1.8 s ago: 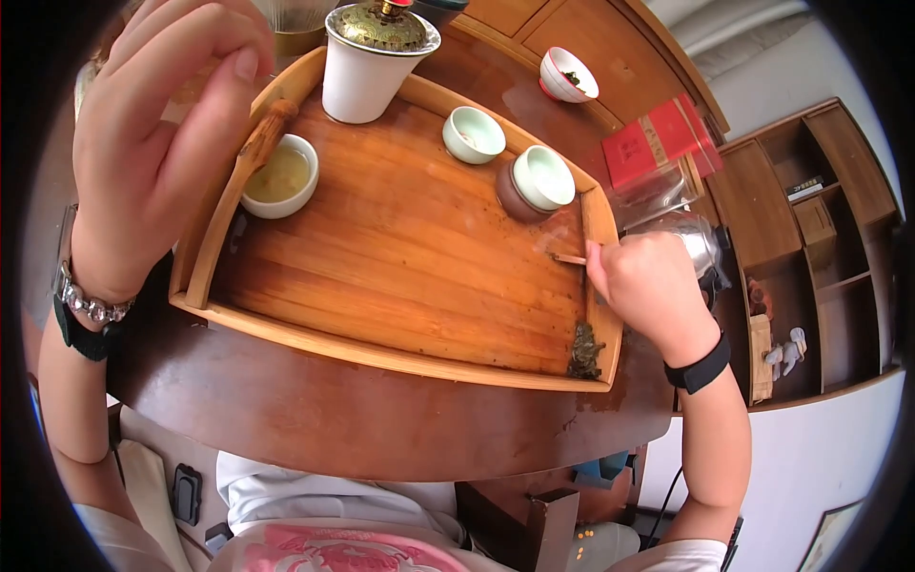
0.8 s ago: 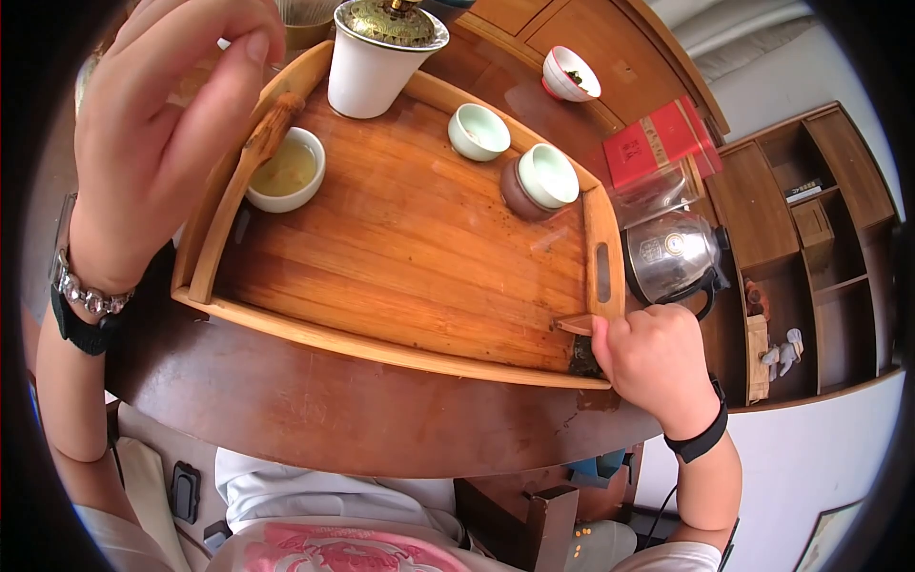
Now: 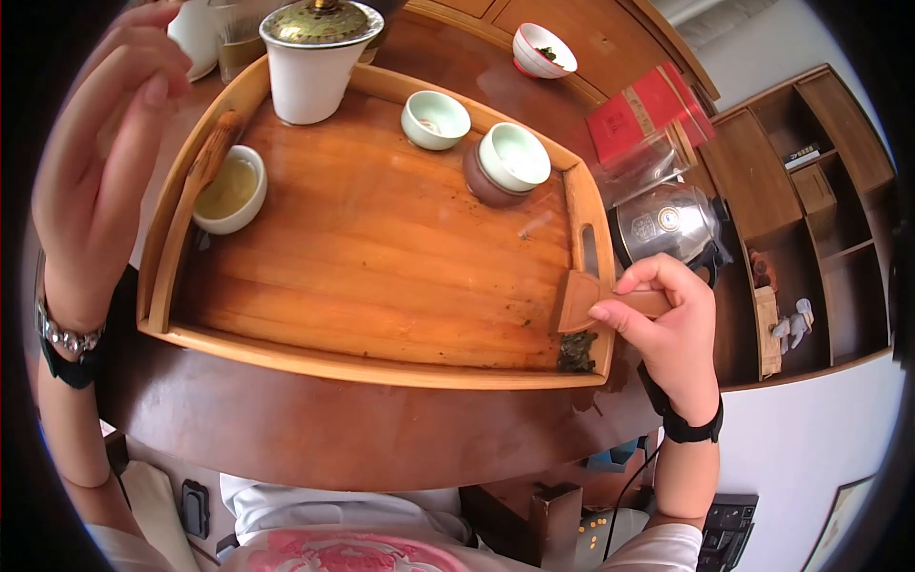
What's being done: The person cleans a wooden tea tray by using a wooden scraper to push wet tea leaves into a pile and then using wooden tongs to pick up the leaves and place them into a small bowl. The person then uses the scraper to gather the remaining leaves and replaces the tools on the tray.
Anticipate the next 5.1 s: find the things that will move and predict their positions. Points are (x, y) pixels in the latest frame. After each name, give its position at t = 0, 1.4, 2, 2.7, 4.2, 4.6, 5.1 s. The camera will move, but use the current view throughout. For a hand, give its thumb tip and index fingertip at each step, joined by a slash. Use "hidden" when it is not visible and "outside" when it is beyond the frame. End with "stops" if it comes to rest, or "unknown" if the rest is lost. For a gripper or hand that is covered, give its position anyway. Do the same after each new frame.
wooden scraper: (593, 303) (609, 322) (607, 317) (606, 322) (612, 322) (553, 315) (477, 307)
left hand: (132, 88)/(146, 98) (94, 184)/(99, 146) (246, 402)/(210, 289) (247, 369)/(198, 285) (243, 255)/(190, 229) (185, 142)/(137, 187) (164, 110)/(116, 178)
right hand: (594, 307)/(626, 295) (611, 328)/(628, 331) (631, 316)/(622, 335) (629, 329)/(631, 345) (644, 312)/(645, 337) (593, 292)/(576, 328) (512, 266)/(505, 307)

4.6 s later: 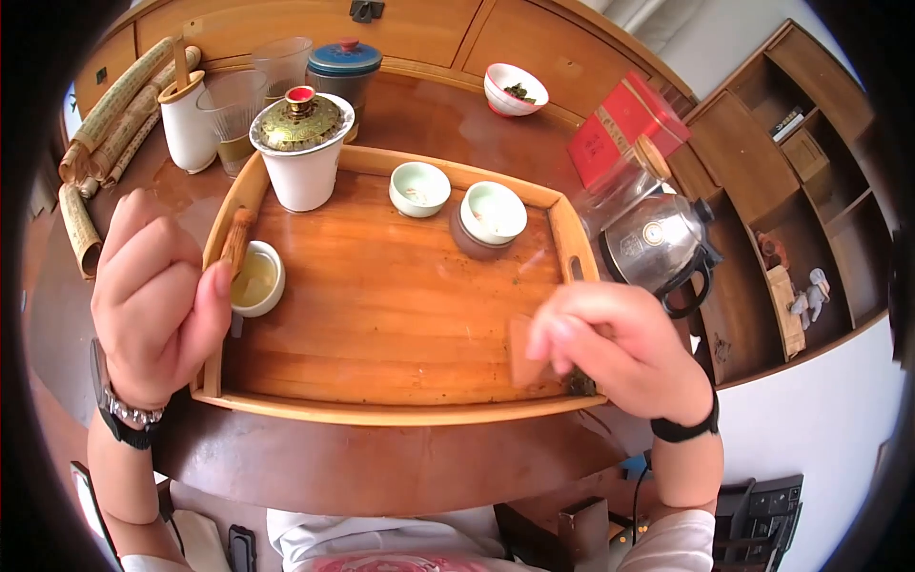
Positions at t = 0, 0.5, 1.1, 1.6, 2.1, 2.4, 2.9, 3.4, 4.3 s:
wooden scraper: (529, 350) (468, 352) (523, 353) (556, 355) (585, 360) (585, 360) (599, 309) (457, 295) (566, 304)
left hand: (220, 258)/(189, 293) (197, 233)/(169, 286) (200, 233)/(178, 278) (208, 228)/(179, 277) (203, 230)/(173, 279) (206, 229)/(183, 275) (207, 229)/(175, 283) (207, 234)/(174, 282) (153, 171)/(151, 90)
right hand: (558, 328)/(552, 358) (489, 316)/(491, 348) (556, 318)/(555, 346) (588, 321)/(585, 349) (611, 326)/(611, 353) (603, 330)/(606, 354) (638, 274)/(632, 303) (469, 262)/(474, 287) (584, 273)/(585, 291)

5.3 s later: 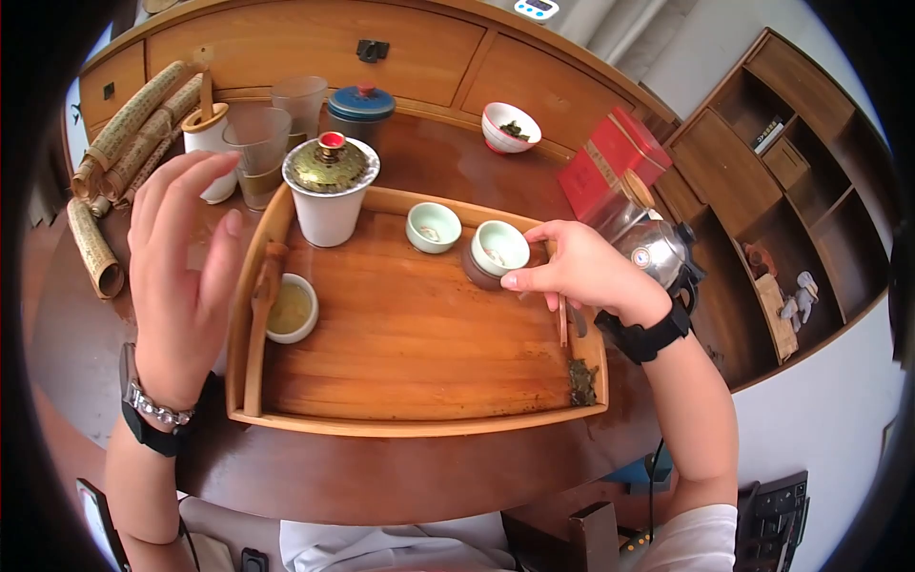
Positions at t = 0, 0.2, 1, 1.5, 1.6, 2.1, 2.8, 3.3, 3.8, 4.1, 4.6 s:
wooden scraper: (562, 320) (551, 317) (556, 285) (445, 275) (453, 278) (532, 294) (567, 338) (528, 381) (528, 401) (516, 401) (486, 417)
wooden tea brush: (262, 322) (262, 322) (262, 322) (262, 322) (262, 322) (262, 322) (262, 322) (264, 303) (330, 339) (467, 375) (452, 444)
pale green teacup: (499, 247) (499, 246) (501, 223) stops
brown clay teacup: (482, 272) (479, 268) (490, 248) stops
left hand: (220, 215)/(226, 163) (222, 218)/(223, 172) (228, 229)/(223, 223) (222, 225)/(221, 230) (230, 226)/(223, 222) (225, 226)/(225, 225) (264, 244)/(255, 247) (283, 379)/(229, 382) (328, 416)/(292, 419) (472, 449)/(428, 448) (459, 425)/(405, 428)
right hand: (508, 280)/(526, 257) (487, 291)/(501, 256) (510, 225)/(536, 215) (451, 243)/(464, 238) (456, 245)/(473, 240) (540, 270)/(555, 266) (579, 322)/(593, 313) (531, 430)/(548, 402) (540, 449)/(551, 442) (536, 455)/(543, 455) (491, 488)/(520, 460)

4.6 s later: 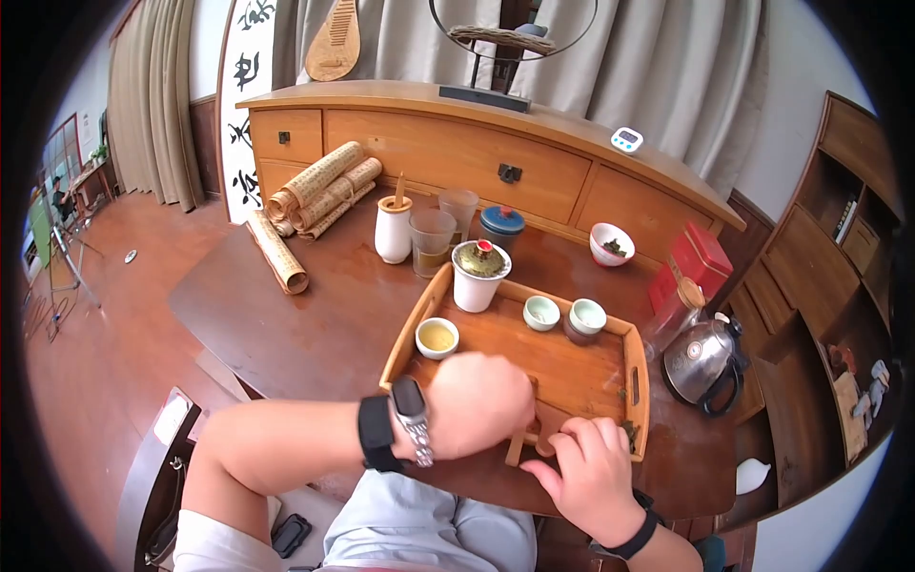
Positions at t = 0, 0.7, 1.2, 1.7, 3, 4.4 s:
green-gold lid with red knob: (482, 259) (492, 262) (495, 391) (478, 391) stops
white strainer bowl with patterned rim: (482, 269) (482, 269) (482, 269) (482, 269) (533, 340) (515, 339)
wooden tongs: (399, 190) (399, 190) (399, 190) (399, 190) (399, 190) (404, 152)
left hand: (527, 411)/(495, 409) (491, 250)/(478, 242) (489, 389)/(486, 374) (487, 296)/(492, 268) (519, 364)/(545, 294) (409, 114)/(401, 103)
right hand: (535, 468)/(558, 450) (577, 405)/(591, 380) (607, 408)/(620, 392) (615, 356)/(626, 339) (620, 354)/(630, 338) (610, 372)/(618, 354)

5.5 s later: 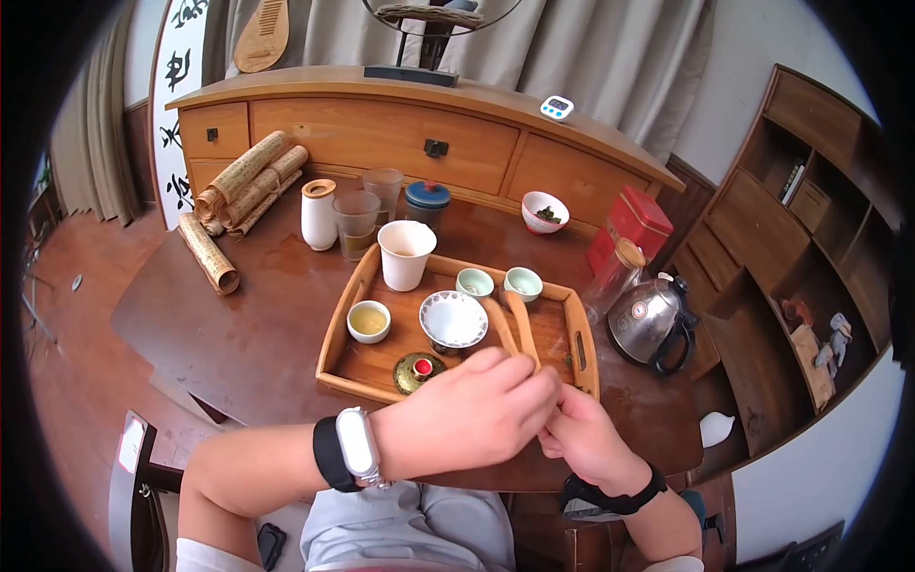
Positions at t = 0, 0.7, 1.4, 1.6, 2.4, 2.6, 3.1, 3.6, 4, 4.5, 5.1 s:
wooden tongs: (513, 329) (451, 347) (439, 314) (418, 311) (373, 315) (366, 319) (366, 318) (376, 313) (369, 242) (418, 200) (473, 299)
pale green teacup: (367, 320) (367, 320) (367, 320) (367, 320) (367, 320) (367, 320) (368, 317) (375, 314) (372, 255) (416, 219) (448, 314)
left hand: (509, 430)/(543, 396) (501, 410)/(506, 390) (489, 389)/(492, 361) (476, 369)/(481, 338) (335, 203)/(332, 221) (329, 210)/(328, 234) (327, 216)/(326, 244) (325, 219)/(324, 247) stops
right hand: (537, 401)/(526, 410) (544, 404)/(551, 391) (526, 376)/(528, 353) (514, 362)/(515, 338) (416, 314)/(428, 305) (418, 320)/(418, 312) (420, 311)/(419, 306) (428, 309)/(429, 307) (436, 236)/(436, 227) (465, 197)/(476, 194) (519, 297)/(531, 293)

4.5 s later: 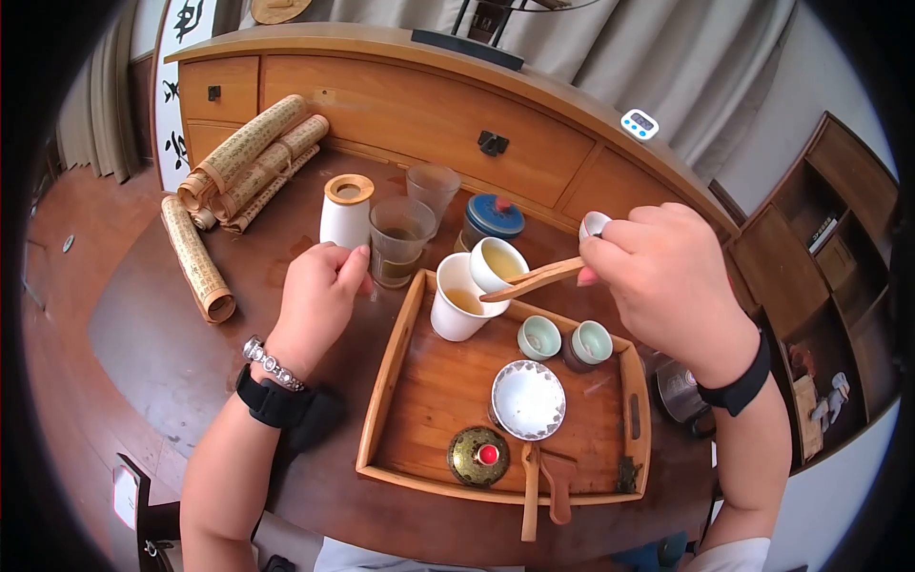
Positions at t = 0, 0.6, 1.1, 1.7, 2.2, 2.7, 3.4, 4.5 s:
wooden tongs: (540, 277) (576, 403) (601, 377) (499, 371) (462, 387) (629, 346) (614, 356) (578, 343)
pale green teacup: (499, 267) (522, 390) (544, 366) (443, 351) (439, 362) stops
pale green teacup: (592, 342) (592, 342) (592, 342) (592, 342) (592, 342) (592, 342) (592, 341) (549, 330)
right hand: (594, 273)/(614, 276) (626, 403)/(638, 400) (630, 390)/(624, 416) (562, 375)/(569, 376) (522, 393)/(526, 388) (660, 355)/(682, 346) (641, 363)/(653, 360) (622, 346)/(627, 349)

